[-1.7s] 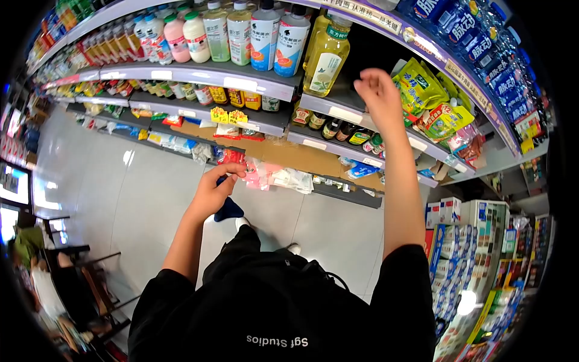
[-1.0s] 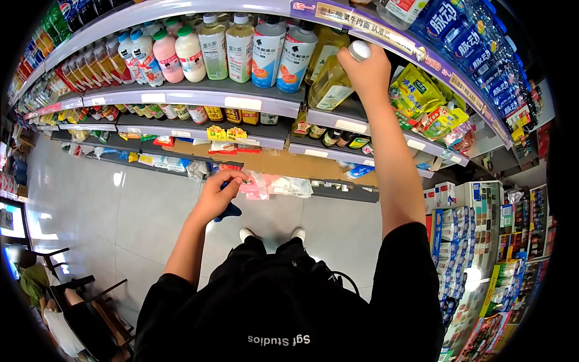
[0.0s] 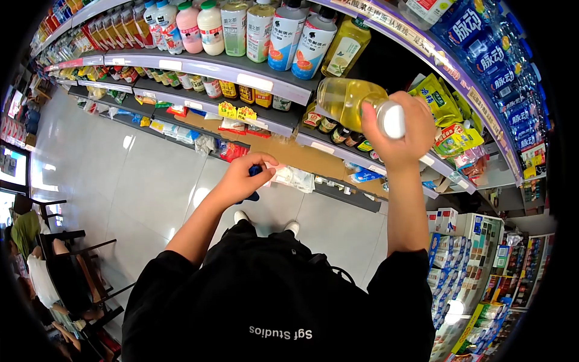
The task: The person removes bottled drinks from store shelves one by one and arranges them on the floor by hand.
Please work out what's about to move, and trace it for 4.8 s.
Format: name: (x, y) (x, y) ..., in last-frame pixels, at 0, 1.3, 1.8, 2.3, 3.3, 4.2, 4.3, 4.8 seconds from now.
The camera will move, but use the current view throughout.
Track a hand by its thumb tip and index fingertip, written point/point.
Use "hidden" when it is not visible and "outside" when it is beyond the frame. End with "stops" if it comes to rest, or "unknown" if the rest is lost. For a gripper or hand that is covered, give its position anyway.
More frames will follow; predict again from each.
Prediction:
yellow tea bottle with white cap: (357, 104) (274, 208) (284, 204) (282, 205) (270, 201) stops
yellow tea bottle with white cap: (346, 48) (346, 48) (346, 48) (346, 48) (346, 48) (344, 53) (345, 53) (350, 68)
blue cloth: (253, 186) (240, 223) (243, 220) (241, 218) (255, 200) (291, 120) (304, 112) (303, 110)
left hand: (273, 173)/(274, 167) (266, 207)/(263, 201) (257, 214)/(257, 212) (253, 212)/(253, 211) (271, 171)/(268, 173) (339, 83)/(332, 51) (346, 75)/(338, 39) (350, 84)/(351, 50)
right hand: (363, 102)/(391, 97) (264, 204)/(272, 194) (270, 200)/(276, 195) (268, 200)/(275, 196) (305, 143)/(305, 142) (350, 12)/(361, 3) (349, 23)/(360, 10) (348, 75)/(359, 61)

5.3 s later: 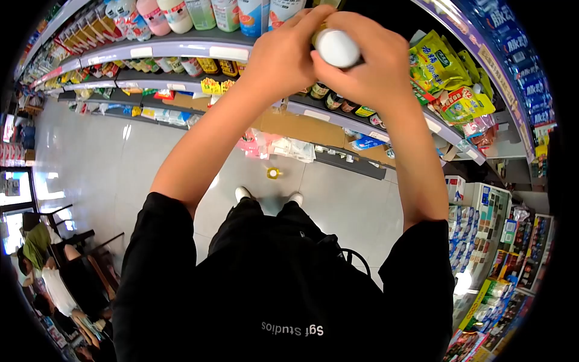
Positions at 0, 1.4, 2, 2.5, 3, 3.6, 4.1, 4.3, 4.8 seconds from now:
yellow tea bottle with white cap: (333, 45) (258, 172) (261, 169) (272, 173) stops
blue cloth: hidden (243, 189) (247, 186) (251, 181) (303, 130) (313, 126) stops
left hand: (335, 58)/(331, 12) (251, 186)/(249, 180) (249, 185)/(249, 183) (245, 167)/(246, 166) (250, 167)/(252, 168) (253, 167)/(254, 165) (271, 128)/(272, 125) (291, 102)/(294, 97) (342, 3)/outside
right hand: (323, 53)/(329, 25) (254, 177)/(257, 169) (259, 173)/(262, 166) (254, 181)/(249, 176) (300, 138)/(305, 132) (314, 139)/(315, 129) (306, 136)/(306, 128) (327, 113)/(328, 105) outside

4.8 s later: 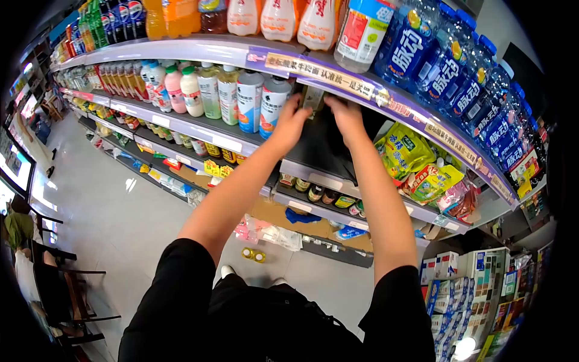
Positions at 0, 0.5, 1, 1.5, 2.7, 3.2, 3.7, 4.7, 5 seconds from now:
yellow tea bottle with white cap: (313, 100) (321, 92) (319, 83) (318, 89) (322, 205) (269, 258) (267, 274) (270, 261) (269, 260)
left hand: (310, 109)/(306, 98) (306, 72)/(310, 69) (312, 87)/(310, 80) (310, 91)/(308, 83) (298, 235)/(301, 203) (253, 265)/(253, 243) (256, 278)/(264, 264) (269, 262)/(271, 263) (267, 262)/(268, 261)
right hand: (326, 97)/(333, 89) (332, 72)/(329, 73) (323, 86)/(322, 81) (327, 87)/(332, 82) (295, 228)/(337, 193) (257, 268)/(256, 244) (259, 273)/(260, 263) (270, 264)/(273, 258) (268, 264)/(271, 258)

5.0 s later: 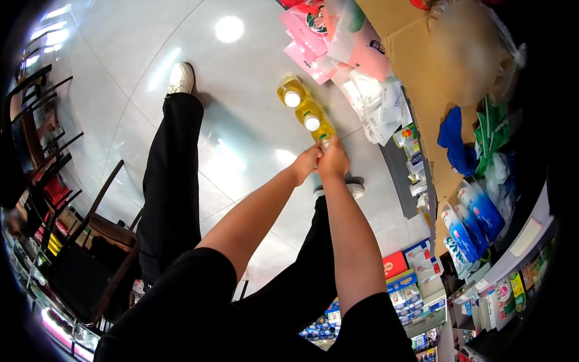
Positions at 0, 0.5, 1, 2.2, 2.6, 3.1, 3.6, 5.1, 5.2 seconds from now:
left hand: (321, 153)/(322, 142) (321, 162)/(322, 149) (330, 212)/(335, 193) unknown
right hand: (320, 149)/(332, 140) (323, 156)/(336, 139) (322, 208)/(343, 185) unknown

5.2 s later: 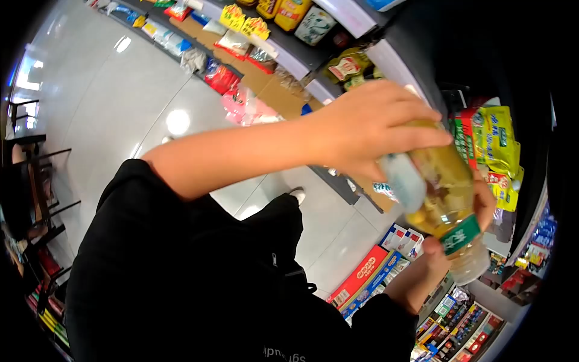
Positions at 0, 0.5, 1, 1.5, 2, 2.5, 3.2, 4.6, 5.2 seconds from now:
yellow tea bottle with white cap: (436, 192) (275, 183) (241, 171) (247, 166) (251, 167) stops
left hand: (389, 166)/(444, 141) (261, 192)/(265, 165) (237, 187)/(239, 174) (247, 185)/(247, 174) (250, 185)/(250, 173) (252, 183)/(253, 174) (250, 154)/(254, 146) (389, 2)/outside (391, 8)/outside
right hand: (417, 244)/(479, 177) (281, 187)/(293, 173) (242, 181)/(248, 172) (247, 175)/(253, 168) (253, 174)/(255, 168) (253, 174)/(254, 167) (250, 145)/(255, 145) unknown

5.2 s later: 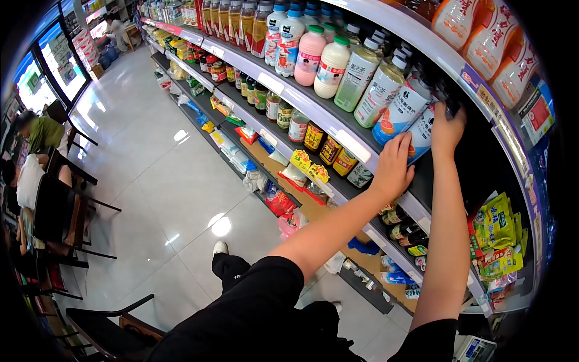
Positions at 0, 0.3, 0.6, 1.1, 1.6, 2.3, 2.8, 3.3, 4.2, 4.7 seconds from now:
white and blue grapefruit drink bottle with black cap: (423, 129) (422, 130) (420, 132) (422, 140) (438, 191) (342, 277) (291, 283) (283, 277) (287, 270) (287, 266)
left hand: (411, 168)/(409, 134) (410, 169)/(410, 135) (409, 169)/(408, 136) (420, 162)/(412, 127) (428, 222)/(436, 170) (339, 292)/(347, 265) (290, 293)/(288, 276) (278, 283)/(278, 283) (286, 273)/(288, 274) (291, 270)/(293, 275)
right hand: (441, 100)/(452, 99) (441, 102)/(452, 101) (441, 104)/(450, 102) (438, 123)/(451, 125) (469, 198)/(479, 201) (355, 277)/(365, 273) (291, 289)/(299, 283) (282, 283)/(289, 285) (287, 274)/(289, 278) (290, 272)/(290, 276)

